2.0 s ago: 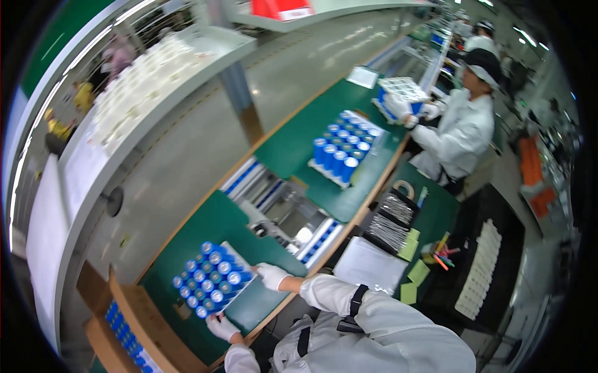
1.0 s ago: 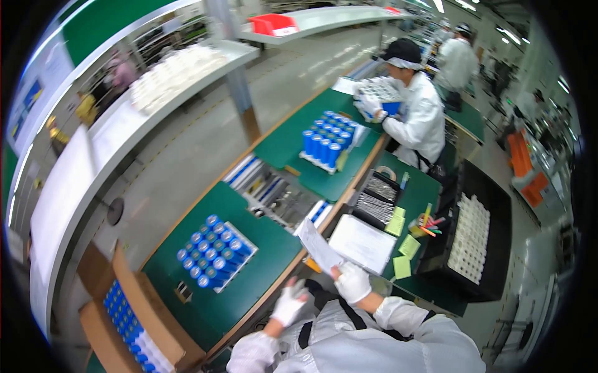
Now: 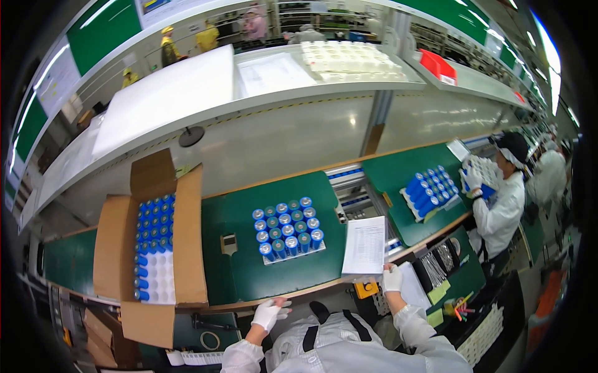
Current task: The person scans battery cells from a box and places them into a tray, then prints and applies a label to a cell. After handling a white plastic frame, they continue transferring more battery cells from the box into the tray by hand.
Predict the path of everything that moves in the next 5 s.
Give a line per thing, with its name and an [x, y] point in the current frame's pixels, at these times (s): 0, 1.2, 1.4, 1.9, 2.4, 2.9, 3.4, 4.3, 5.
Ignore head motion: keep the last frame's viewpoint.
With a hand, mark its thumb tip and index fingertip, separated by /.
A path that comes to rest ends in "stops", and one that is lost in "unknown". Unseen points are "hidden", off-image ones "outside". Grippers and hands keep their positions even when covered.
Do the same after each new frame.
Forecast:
printed paper sheet: [364, 246] [333, 233] stops
green sticky note: hidden outside outside outside outside outside outside outside [206, 371]
roll of clear tape: [210, 340] [210, 340] [210, 340] [210, 340] [210, 340] [210, 340] [210, 340] [210, 340] [216, 358]
left hand: [282, 301]/[286, 299] outside outside outside outside outside outside [247, 372]/[236, 371] [221, 367]/[210, 367]
right hand: [383, 266]/[382, 265] [278, 332]/[280, 327] outside outside outside outside outside [239, 370]/[235, 365] [222, 358]/[221, 354]

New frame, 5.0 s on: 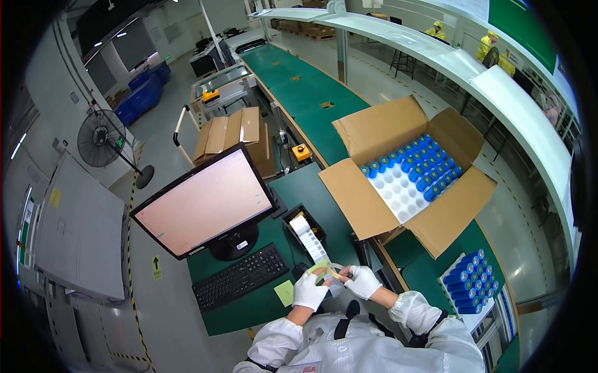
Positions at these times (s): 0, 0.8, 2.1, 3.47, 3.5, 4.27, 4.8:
green sticky note: [320, 269] [329, 273] [305, 268] [345, 288] [348, 289] [414, 301] [446, 294]
roll of clear tape: [337, 272] [348, 274] [349, 259] stops
left hand: [329, 280]/[322, 269] [333, 279]/[331, 276] [311, 277]/[307, 276] [345, 293]/[337, 261] [347, 293]/[339, 261] [407, 296]/[402, 280] [428, 294]/[428, 267]
right hand: [341, 278]/[342, 275] [343, 282]/[347, 281] [348, 260]/[345, 255] [356, 290]/[361, 291] [357, 290]/[363, 291] [404, 307]/[405, 307] [438, 301]/[439, 300]

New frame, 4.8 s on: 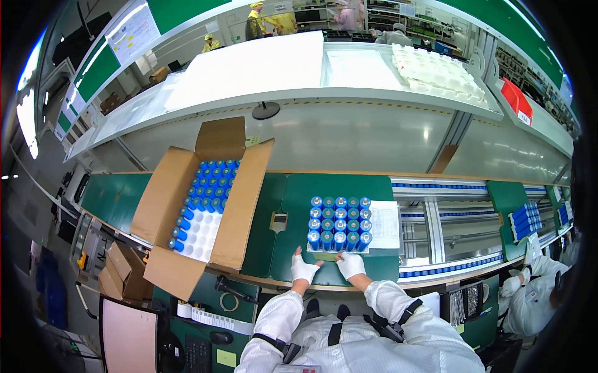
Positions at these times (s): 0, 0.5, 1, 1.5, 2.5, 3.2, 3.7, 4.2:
open cardboard box of battery cells: [206, 210] [206, 210] [206, 210] [206, 210] [202, 206] [208, 208] [223, 211] [239, 210]
left hand: [321, 264]/[298, 248] [327, 254]/[305, 239] [329, 252]/[306, 238] [327, 252]/[304, 236] [186, 257]/[178, 252] [190, 251]/[201, 251] [205, 254]/[207, 256] [219, 253]/[215, 263]
right hand: [336, 259]/[338, 256] [337, 257]/[340, 256] [340, 260]/[344, 259] [375, 289]/[379, 289] [383, 306]/[388, 310] [235, 263]/[249, 247] [237, 245]/[260, 230] [265, 228]/[275, 215]

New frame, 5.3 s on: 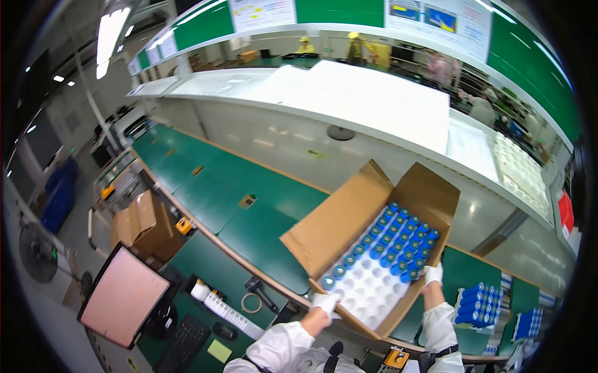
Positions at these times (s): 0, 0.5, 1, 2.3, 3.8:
open cardboard box of battery cells: [380, 267] [354, 257] [298, 227] [285, 233] [285, 233]
black computer mouse: [224, 331] [224, 331] [224, 331] [224, 331] [243, 321]
left hand: [339, 296]/[333, 293] [306, 300]/[302, 289] [275, 274]/[272, 270] [224, 355]/[211, 350] outside
right hand: [420, 269]/[430, 254] [398, 268]/[413, 252] [346, 222]/[356, 207] [328, 318]/[328, 316] [248, 338]/[230, 332]

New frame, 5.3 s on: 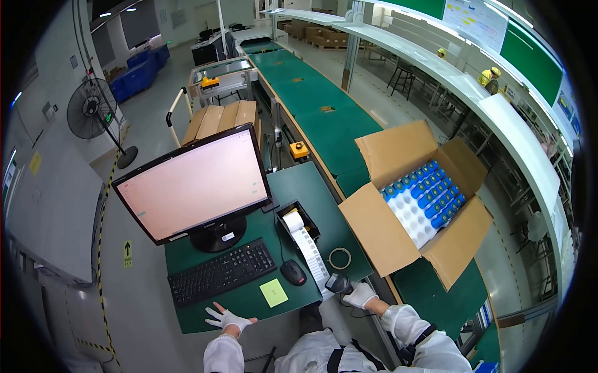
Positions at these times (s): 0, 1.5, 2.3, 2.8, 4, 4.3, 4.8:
black handheld barcode scanner: [342, 285] [354, 252] [354, 252] [354, 252] hidden hidden hidden
right hand: [344, 294]/[347, 289] [301, 286]/[293, 271] stops

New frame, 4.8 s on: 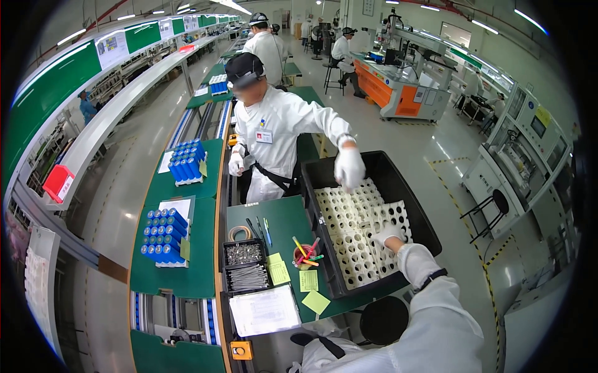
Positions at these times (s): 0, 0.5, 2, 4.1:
white plastic frame with round holes: [390, 224] [318, 260] outside outside
left hand: outside outside/[231, 366] outside outside
right hand: [368, 240]/[380, 231] [313, 299]/[311, 280] outside [207, 370]/[207, 367]

